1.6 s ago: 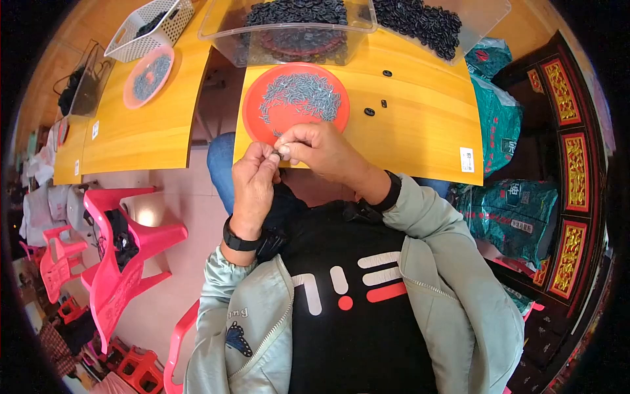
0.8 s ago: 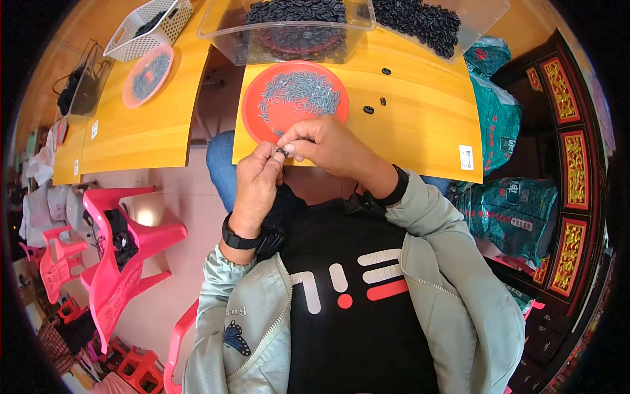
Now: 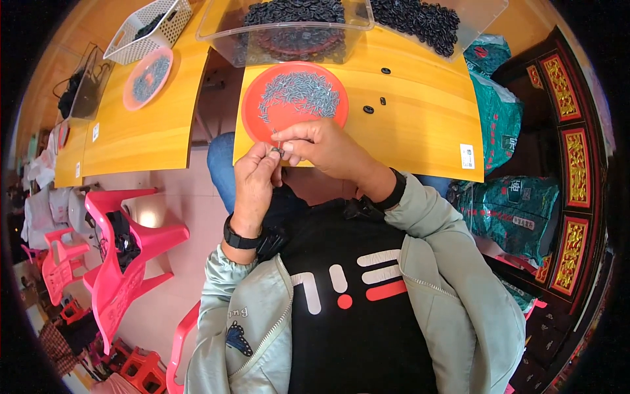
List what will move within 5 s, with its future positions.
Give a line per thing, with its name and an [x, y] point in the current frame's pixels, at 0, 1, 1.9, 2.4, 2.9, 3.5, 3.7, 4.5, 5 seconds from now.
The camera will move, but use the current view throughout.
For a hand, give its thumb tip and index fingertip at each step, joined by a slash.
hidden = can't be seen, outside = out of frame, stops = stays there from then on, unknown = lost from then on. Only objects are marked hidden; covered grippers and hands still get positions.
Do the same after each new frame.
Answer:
black oval cord-lock shell: [368, 109] [368, 109] [358, 105] [305, 122] [294, 126] [285, 136] [283, 137] [282, 143] [278, 146]
right hand: [288, 147]/[274, 141] [288, 142]/[285, 145] [360, 109]/[354, 102] [309, 122]/[295, 113] [297, 132]/[283, 118] [293, 139]/[283, 132] [293, 137]/[282, 132] [289, 142]/[279, 136] [286, 154]/[276, 143]

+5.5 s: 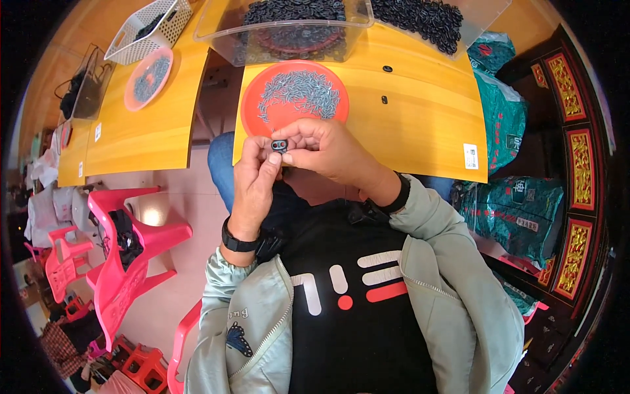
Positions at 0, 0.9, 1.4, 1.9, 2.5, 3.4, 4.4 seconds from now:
small black plastic plunger: [384, 99] [384, 99] [384, 99] [349, 115] [299, 139] [292, 144] [293, 143]
black oval cord-lock shell: [388, 69] [388, 69] [388, 69] [388, 69] [388, 69] hidden [332, 108]
left hand: [274, 152]/[279, 151] [274, 158]/[274, 153] [269, 153]/[268, 155] [275, 152]/[274, 156] [301, 142]/[306, 146] [290, 145]/[296, 150] [289, 143]/[296, 150]
right hand: [285, 157]/[275, 143] [289, 147]/[278, 133] [388, 24]/[387, 20] [382, 99]/[384, 94] [310, 138]/[302, 136] [382, 73]/[382, 70] [332, 116]/[327, 105]

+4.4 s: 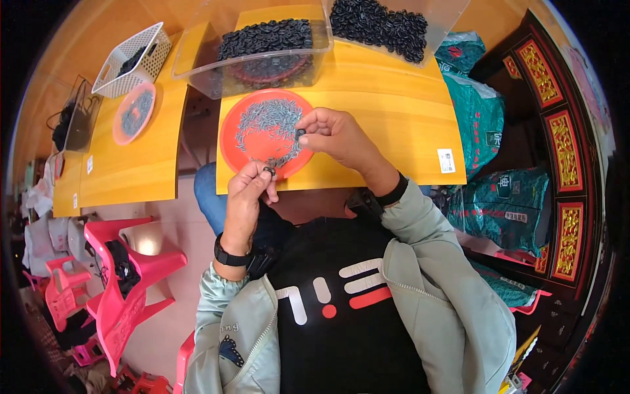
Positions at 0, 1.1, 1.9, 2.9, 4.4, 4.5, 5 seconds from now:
small black plastic plunger: [269, 170] [237, 175] [237, 175] [247, 178] [242, 178] [243, 178] [247, 179]
black oval cord-lock shell: [300, 134] [336, 117] [336, 117] [336, 117] [338, 117] [338, 119] [317, 125]
left hand: [265, 171]/[272, 176] [237, 176]/[245, 181] [237, 176]/[246, 180] [248, 179]/[253, 185] stops
right hand: [303, 141]/[298, 131] [272, 132]/[273, 130] [274, 130]/[271, 125] [255, 168]/[256, 172] [342, 119]/[338, 114] [344, 121]/[341, 116] [324, 128]/[316, 118]

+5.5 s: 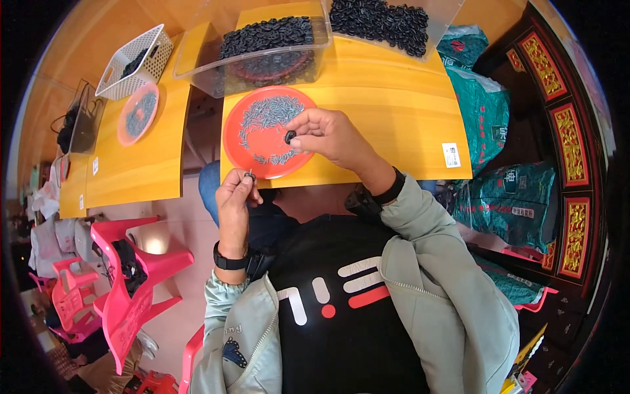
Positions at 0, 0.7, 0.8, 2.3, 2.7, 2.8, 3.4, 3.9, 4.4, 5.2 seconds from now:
black oval cord-lock shell: [290, 137] [276, 145] [272, 147] [249, 172] [250, 173] [250, 174] [246, 179] [236, 158] [250, 144] [294, 131]
left hand: [247, 176]/[254, 183] [247, 177]/[253, 183] [247, 177]/[253, 183] [249, 176]/[255, 182] [250, 177]/[256, 185] [252, 180]/[256, 182] [259, 184]/[253, 175] [250, 162]/[245, 154] [234, 170]/[230, 168] [244, 177]/[240, 177]
right hand: [295, 143]/[288, 131] [282, 146]/[277, 140] [280, 148]/[275, 143] [257, 179]/[253, 169] [260, 182]/[253, 168] [259, 185]/[252, 169] [266, 186]/[255, 173] [261, 155]/[252, 143] [268, 138]/[264, 130] [309, 127]/[303, 118]

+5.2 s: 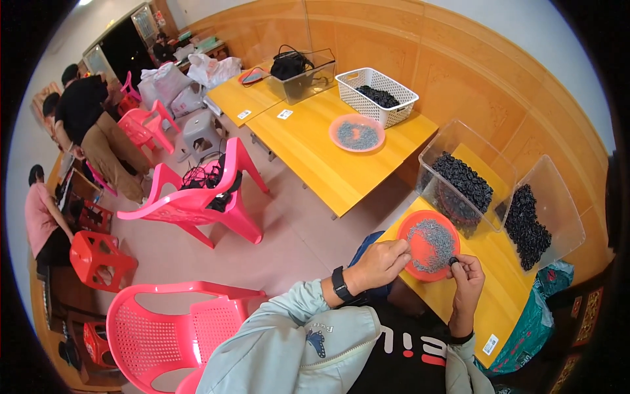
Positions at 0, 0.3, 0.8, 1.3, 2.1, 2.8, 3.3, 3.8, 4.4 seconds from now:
black oval cord-lock shell: [454, 261] [462, 254] [455, 259] [466, 249] hidden hidden hidden hidden hidden
left hand: [409, 257]/[405, 253] [384, 245]/[384, 240] [363, 242]/[362, 245] [364, 244]/[363, 248] [370, 236]/[367, 241] [373, 237]/[369, 242] [370, 240]/[367, 244] [382, 246]/[379, 248] [386, 245]/[384, 245]
right hand: [455, 264]/[457, 257] [463, 257]/[465, 250] [455, 265]/[458, 255] [464, 257]/[467, 246] [525, 237]/[528, 235] [525, 222]/[527, 222] [532, 219]/[535, 218] [478, 260]/[478, 257] [471, 266]/[469, 265]

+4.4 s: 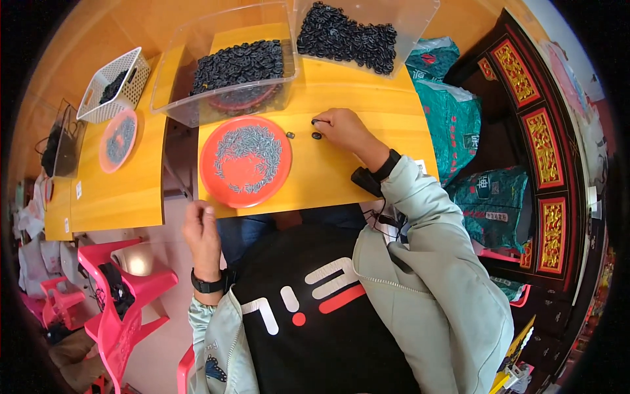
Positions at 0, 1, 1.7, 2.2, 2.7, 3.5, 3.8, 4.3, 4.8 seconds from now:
red plate of metal springs: [245, 162] [232, 181] [236, 169] stops
small black plastic plunger: [290, 135] [295, 136] [272, 147] [233, 190] [226, 193] [222, 196] [223, 197] [213, 211] [203, 216]
black oval cord-lock shell: [316, 122] [289, 125] stops
left hand: [208, 208]/[209, 208] [196, 209]/[191, 193] [202, 196]/[205, 190] [223, 190]/[228, 195] [217, 193]/[223, 196] [215, 198]/[221, 202] [220, 201]/[225, 204] [209, 212]/[214, 216] [198, 219]/[204, 221]
right hand: [319, 127]/[318, 126] [301, 135]/[300, 130] [274, 144]/[274, 149] [233, 184]/[232, 186] [232, 197]/[224, 188] [228, 198]/[225, 193] [228, 198]/[231, 195] [244, 162]/[241, 159] [246, 172]/[244, 170]

